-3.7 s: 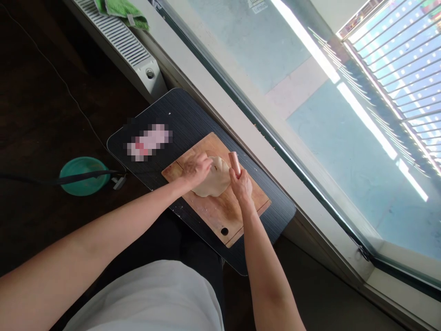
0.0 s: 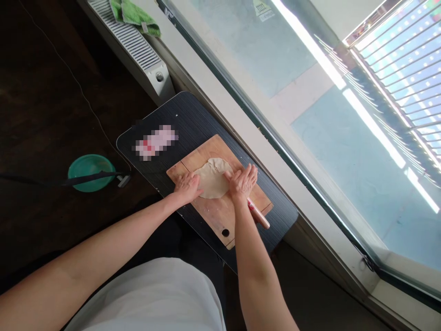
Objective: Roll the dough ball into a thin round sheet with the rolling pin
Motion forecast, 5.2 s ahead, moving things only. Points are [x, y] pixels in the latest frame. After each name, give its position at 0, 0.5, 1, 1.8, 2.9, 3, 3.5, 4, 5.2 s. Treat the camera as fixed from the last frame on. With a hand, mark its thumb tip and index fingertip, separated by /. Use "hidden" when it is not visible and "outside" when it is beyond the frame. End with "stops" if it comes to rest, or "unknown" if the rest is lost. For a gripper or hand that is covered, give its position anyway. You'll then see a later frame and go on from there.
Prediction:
flattened dough sheet: [212, 178] [212, 178] [214, 178] [212, 179] [214, 177] [215, 176] [211, 177] [214, 181] [200, 192]
wooden rolling pin: [247, 200] [245, 201] [249, 196] [243, 198] [251, 189] [248, 192] [255, 194] [244, 208] [226, 207]
left hand: [201, 189]/[197, 184] [201, 189]/[197, 184] [201, 190]/[197, 185] [201, 189]/[197, 183] [202, 184]/[197, 185] [204, 178]/[199, 181] [227, 163]/[228, 162] [207, 194]/[209, 191] [188, 206]/[189, 205]
right hand: [239, 172]/[247, 164] [241, 171]/[246, 163] [244, 173]/[248, 165] [237, 171]/[234, 174] [248, 173]/[245, 170] [240, 182]/[241, 178] [249, 188]/[249, 185] [241, 204]/[240, 204] [219, 196]/[220, 191]

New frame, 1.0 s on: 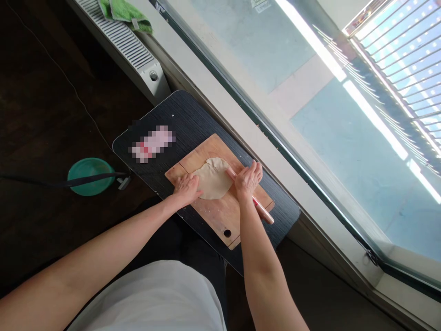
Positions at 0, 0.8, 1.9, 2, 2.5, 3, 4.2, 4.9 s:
flattened dough sheet: [214, 178] [212, 180] [214, 177] [215, 177] [211, 177] [214, 182] [200, 193] [197, 188]
wooden rolling pin: [250, 196] [244, 198] [252, 188] [249, 191] [256, 193] [246, 208] [228, 207] [224, 212]
left hand: [202, 190]/[197, 186] [202, 190]/[197, 184] [202, 185]/[197, 186] [203, 179]/[198, 182] [226, 163]/[227, 162] [207, 195]/[210, 192] [188, 208]/[190, 207] [188, 192]/[188, 188]
right hand: [244, 172]/[248, 163] [237, 170]/[234, 174] [248, 172]/[245, 169] [241, 181]/[241, 178] [250, 188]/[250, 184] [242, 204]/[241, 204] [220, 196]/[221, 191] [210, 176]/[215, 169]

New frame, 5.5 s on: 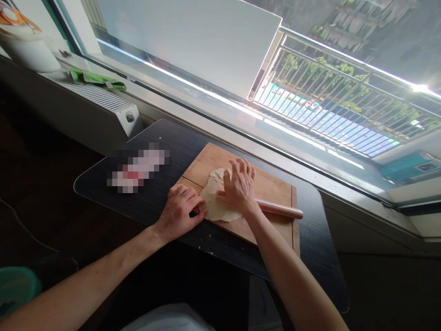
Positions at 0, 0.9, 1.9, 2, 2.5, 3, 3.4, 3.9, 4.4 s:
wooden rolling pin: [260, 205] [257, 201] [256, 193] [256, 193] [256, 206] [256, 194] [255, 190] [255, 200] [255, 186]
right hand: [226, 170]/[228, 162] [232, 174]/[230, 164] [229, 166]/[232, 159] [230, 165]/[233, 158] [228, 171]/[231, 164] [229, 170]/[231, 162] [227, 165]/[231, 159] [228, 170]/[230, 163] [234, 160]/[235, 156]

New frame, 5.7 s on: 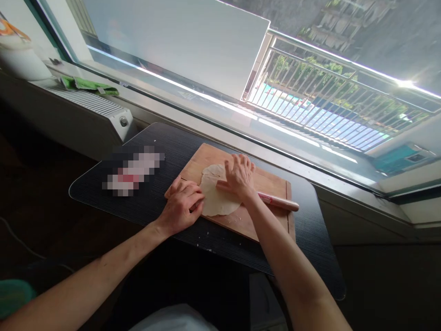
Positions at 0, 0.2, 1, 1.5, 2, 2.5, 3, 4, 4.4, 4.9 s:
wooden rolling pin: [257, 196] [256, 192] [255, 204] [258, 194] [257, 212] [255, 202] [255, 199] [253, 194] [255, 189] [251, 192]
left hand: [202, 201]/[205, 200] [202, 201]/[205, 200] [202, 200]/[206, 200] [202, 201]/[207, 201] [240, 183]/[237, 168] [243, 188]/[242, 175] [245, 182]/[241, 167] [245, 177]/[240, 164] [244, 162]/[239, 156] [199, 192]/[200, 193]
right hand: [227, 160]/[231, 154] [231, 157]/[231, 153] [225, 162]/[222, 164] [229, 163]/[227, 161] [266, 178]/[265, 172] [265, 189]/[262, 185] [263, 181]/[267, 173] [263, 183]/[265, 175] [265, 174]/[264, 170] [236, 174]/[233, 180]

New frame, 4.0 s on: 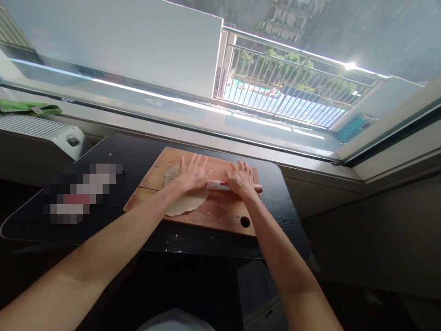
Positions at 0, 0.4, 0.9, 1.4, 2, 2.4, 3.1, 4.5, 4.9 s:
wooden rolling pin: [223, 186] [221, 182] [205, 184] [193, 178] [195, 176] [191, 175] [202, 177] [189, 179] [190, 178]
left hand: [211, 171]/[207, 160] [206, 156]/[203, 152] [162, 196]/[165, 196] [161, 197]/[162, 200] [161, 197]/[162, 201] [161, 197]/[162, 201] [165, 174]/[161, 175] [164, 185]/[160, 185] [160, 185]/[160, 185]
right hand: [229, 173]/[232, 165] [230, 164]/[230, 161] [200, 170]/[200, 176] [186, 163]/[189, 156] [186, 157]/[190, 152] [184, 157]/[185, 155] [194, 165]/[197, 164] [180, 161]/[183, 156] [182, 159]/[186, 150]

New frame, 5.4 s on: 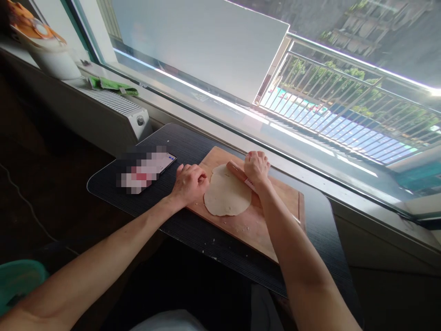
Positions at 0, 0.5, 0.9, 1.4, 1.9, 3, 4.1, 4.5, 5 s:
flattened dough sheet: [227, 191] [226, 188] [230, 189] [234, 186] [229, 190] stops
wooden rolling pin: [262, 192] [297, 210] [317, 232] [317, 232] [291, 213] [275, 211] [273, 210] [272, 205] [268, 206]
left hand: [205, 176]/[205, 178] [224, 170]/[221, 170] [244, 168]/[240, 167] [231, 171]/[228, 169] [229, 205]/[226, 207] [222, 206]/[227, 207] stops
right hand: [246, 155]/[246, 157] [276, 193]/[277, 192] [246, 175]/[242, 171] [257, 174]/[257, 182] [269, 195]/[264, 191] [242, 176]/[241, 167] [240, 171]/[240, 163] [239, 174]/[239, 165] [237, 174]/[238, 166]

